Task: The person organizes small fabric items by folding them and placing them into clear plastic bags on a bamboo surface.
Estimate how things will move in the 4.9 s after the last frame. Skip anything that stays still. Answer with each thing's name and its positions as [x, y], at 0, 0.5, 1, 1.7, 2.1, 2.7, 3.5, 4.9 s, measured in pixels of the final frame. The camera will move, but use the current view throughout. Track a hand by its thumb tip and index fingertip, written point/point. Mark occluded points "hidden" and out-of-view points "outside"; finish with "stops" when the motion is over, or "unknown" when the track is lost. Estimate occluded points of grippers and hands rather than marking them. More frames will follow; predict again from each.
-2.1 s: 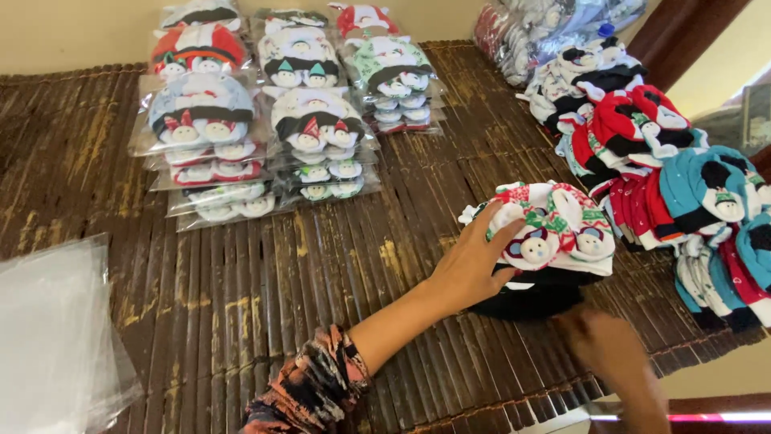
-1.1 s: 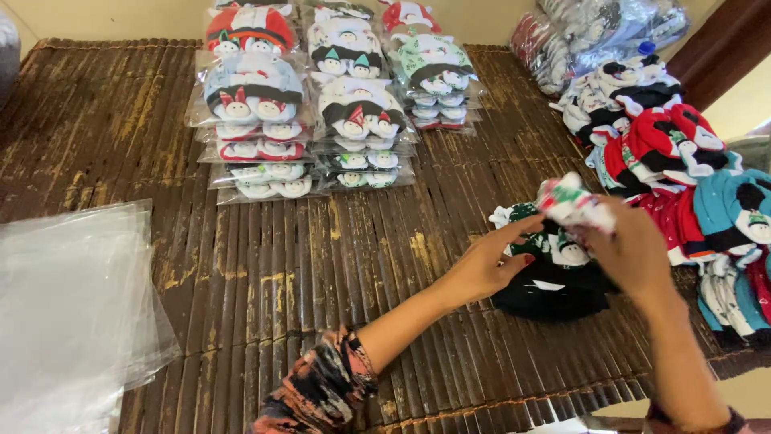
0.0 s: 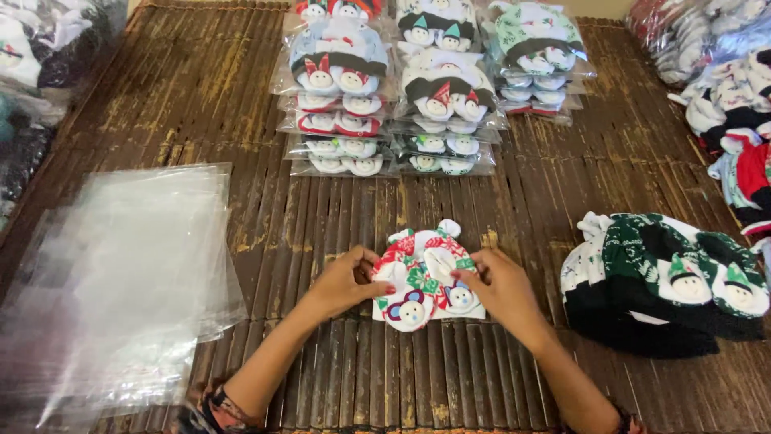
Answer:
white, red and green baby hat: [428, 268] [432, 261] [432, 261] [423, 254] stops
red and green baby bootie: [404, 297] [403, 287] [409, 266] [475, 255] [409, 300] [401, 303] [403, 302] [393, 301]
red and green baby bootie: [452, 280] [490, 263] [485, 258] stops
left hand: [391, 290]/[378, 266] [385, 266]/[380, 224] [388, 272]/[384, 225] [408, 275]/[406, 268] [404, 277]/[405, 267] [397, 271]/[396, 269] [388, 279]/[398, 254] [393, 271]/[401, 258]
right hand: [458, 276]/[467, 263] [511, 261]/[517, 244] [430, 300]/[419, 275] [462, 289]/[476, 263] [417, 326]/[406, 305] [416, 328]/[411, 287] [416, 320]/[419, 293] [418, 316]/[411, 299]

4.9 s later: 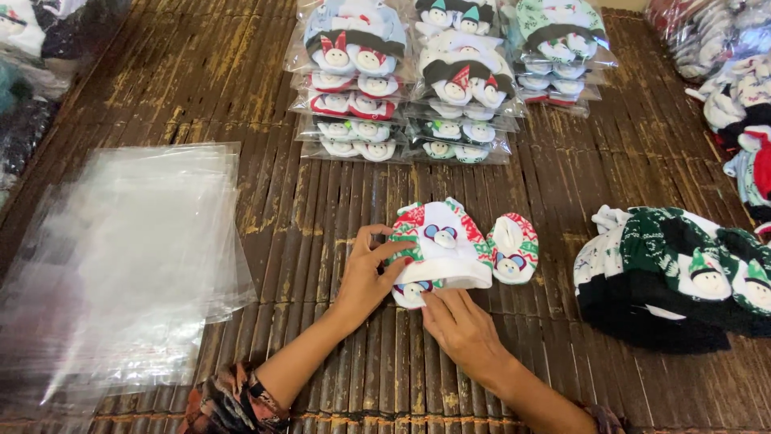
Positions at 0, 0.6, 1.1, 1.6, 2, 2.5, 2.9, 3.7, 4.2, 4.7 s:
red and green baby bootie: [413, 293] [414, 290] [417, 295] [431, 306] [431, 306] [431, 306] [431, 306] [431, 306] hidden hidden
red and green baby bootie: [513, 248] [513, 248] [513, 248] [517, 242] [526, 273] [461, 285] [460, 283] [468, 283] stops
left hand: [405, 263]/[413, 249] [409, 267]/[413, 248] [408, 265]/[414, 248] [435, 276]/[438, 265] [431, 263]/[432, 257] [443, 269]/[446, 262] [445, 274]/[445, 267] [436, 278]/[450, 270] [440, 281]/[444, 273] [445, 281]/[435, 276]
right hand: [429, 309]/[423, 292] [424, 315]/[427, 301] [431, 319]/[423, 305] [508, 276]/[501, 249] [527, 300]/[532, 267] [469, 307]/[454, 280] [469, 299]/[462, 268] [468, 297]/[471, 285] [508, 278]/[500, 265] [486, 273]/[482, 271]

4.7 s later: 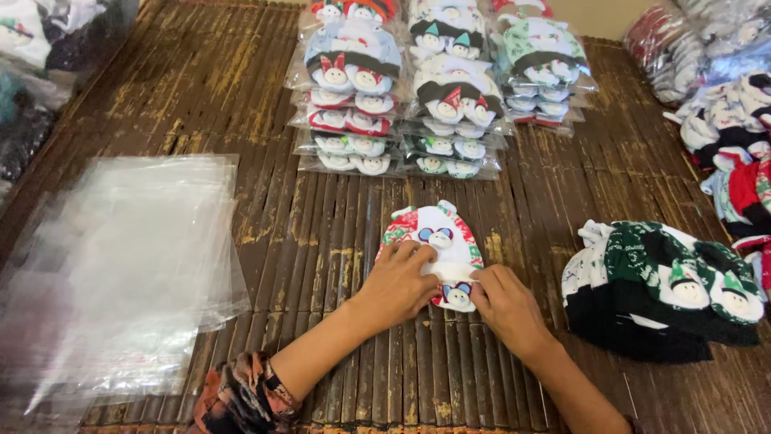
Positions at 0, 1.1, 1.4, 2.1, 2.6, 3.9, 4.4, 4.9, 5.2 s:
white, red and green baby hat: [434, 244] [438, 245] [439, 244] [437, 244] [433, 246] [433, 246] [433, 246] [427, 242] [462, 273]
red and green baby bootie: hidden [408, 294] [403, 298] [407, 298] [407, 298] [407, 298] [407, 298] [403, 296] [439, 336]
red and green baby bootie: [457, 295] [457, 295] [457, 295] [451, 296] [455, 296] [460, 297] [460, 297] [454, 296] [497, 333]
clear plastic bag: hidden hidden hidden hidden [170, 255] [361, 269] [415, 228] [398, 212] [398, 228]
left hand: [437, 291]/[427, 286] [393, 286]/[408, 271] [391, 286]/[408, 273] [388, 283]/[400, 278] [231, 255]/[245, 240] [396, 224]/[399, 193] [411, 270]/[407, 269] [375, 214]/[375, 215] [388, 238]/[392, 237]
right hand: [477, 283]/[472, 280] [420, 305]/[413, 288] [406, 316]/[409, 292] [460, 312]/[454, 291] [479, 316]/[471, 295] [408, 315]/[398, 307] [472, 253]/[471, 263] [444, 249]/[455, 249] [487, 277]/[493, 264]

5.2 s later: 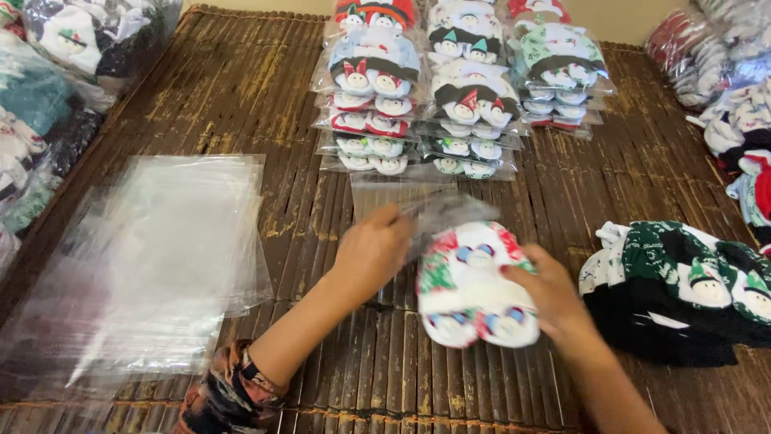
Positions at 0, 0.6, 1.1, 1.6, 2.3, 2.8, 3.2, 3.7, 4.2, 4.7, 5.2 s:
white, red and green baby hat: [475, 268] [470, 305] [433, 308] [449, 305] [449, 296] [460, 276] [452, 273] [439, 256] [441, 257] [437, 242] [438, 257]
red and green baby bootie: [451, 328] [455, 373] [445, 368] [436, 361] [431, 355] [442, 334] [440, 336] [437, 325] [435, 314] [423, 296] [411, 312]
red and green baby bootie: [508, 325] [514, 363] [484, 356] [487, 358] [483, 346] [490, 319] [483, 318] [472, 307] [472, 305] [468, 284] [460, 309]
clear plastic bag: [412, 223] [405, 222] [410, 225] [412, 230] [412, 225] [396, 234] [392, 231] [411, 232] [410, 233] [410, 226] [433, 238]
left hand: [403, 232]/[407, 232] [422, 283]/[422, 280] [428, 255]/[442, 247] [419, 289]/[433, 251] [413, 292]/[418, 281] [434, 286]/[443, 242] [446, 278]/[462, 244] [452, 308]/[472, 277] [429, 331]/[437, 271] [401, 309]/[413, 253] [414, 325]/[418, 272]
right hand: [500, 273]/[506, 262] [505, 308]/[506, 293] [460, 310]/[436, 278] [483, 294]/[479, 274] [477, 317]/[480, 299] [495, 284]/[482, 279] [474, 287]/[469, 274] [479, 287]/[477, 278] [501, 316]/[482, 254] [490, 271]/[483, 248] [494, 298]/[490, 277]

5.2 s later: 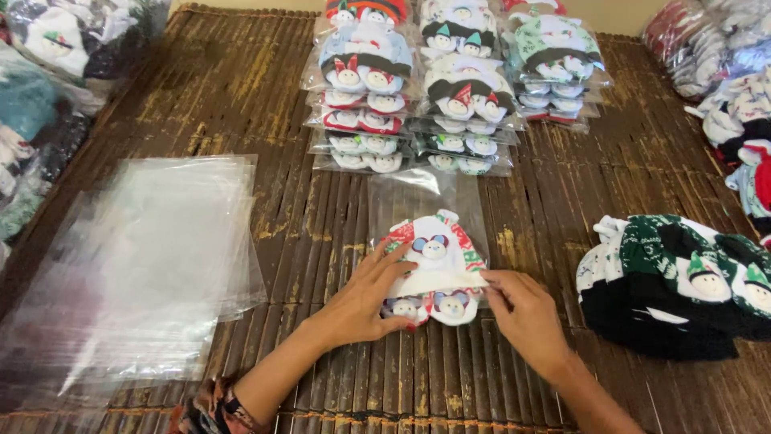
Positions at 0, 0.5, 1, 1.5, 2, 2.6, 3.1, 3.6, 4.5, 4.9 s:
white, red and green baby hat: [432, 254] [431, 252] [428, 250] [426, 237] [417, 217] [417, 216] [421, 216] [425, 208] [425, 213] [492, 213]
red and green baby bootie: [406, 310] [410, 310] [413, 317] [407, 290] [397, 266] [399, 263] [398, 262] [398, 239] [400, 253] [460, 259]
red and green baby bootie: [454, 306] [456, 303] [453, 300] [451, 281] [443, 257] [441, 253] [443, 256] [448, 235] [443, 253] [510, 264]
clear plastic bag: [428, 235] [421, 234] [420, 238] [419, 248] [418, 247] [424, 246] [422, 251] [427, 229] [424, 226] [488, 226]
left hand: [410, 323]/[413, 269] [415, 318]/[427, 268] [416, 303]/[439, 281] [423, 319]/[445, 289] [428, 328]/[438, 289] [377, 278]/[355, 242] [367, 274]/[366, 275] [369, 262]/[366, 258] [372, 245]/[359, 226] [435, 251]/[438, 223]
right hand: [490, 294]/[486, 273] [496, 307]/[507, 286] [421, 342]/[422, 302] [425, 315]/[417, 271] [392, 323]/[402, 251] [477, 259]/[475, 266] [491, 258]/[488, 267] [496, 236]/[492, 239] [467, 239]/[477, 216] [537, 256]/[527, 229]

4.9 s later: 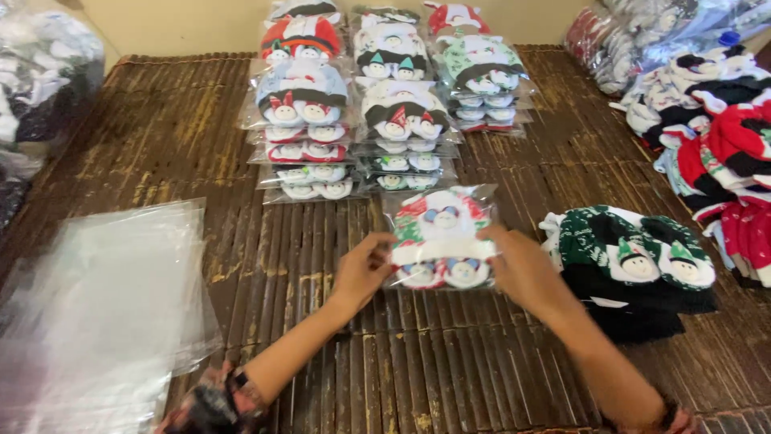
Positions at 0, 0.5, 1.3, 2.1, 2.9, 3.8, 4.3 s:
white, red and green baby hat: [441, 225] [506, 185] [497, 149] stops
red and green baby bootie: [419, 274] [491, 216] [489, 180] [483, 183] stops
red and green baby bootie: [466, 272] [522, 211] [520, 178] stops
clear plastic bag: [441, 239] [508, 191] [501, 157] stops
dark green and white baby hat: [630, 256] [630, 256] [630, 256] [613, 204] [415, 281] [402, 275] [401, 281]
dark green snowman bootie: [630, 253] [630, 253] [630, 253] hidden [408, 306] [395, 298] [417, 288]
dark green snowman bootie: [681, 256] [681, 256] [681, 256] hidden [447, 297] [472, 273] [472, 273]
left hand: [398, 269]/[397, 240] [469, 219]/[475, 206] [475, 195]/[475, 174] [464, 271]/[481, 268] [385, 298]/[386, 244] [371, 275]/[372, 265] [416, 339]/[392, 309]
right hand: [491, 262]/[478, 236] [542, 191]/[540, 181] [640, 313]/[644, 252] [663, 213]/[665, 199] [447, 289]/[462, 275] [406, 326]/[403, 292] [441, 274]/[423, 275]

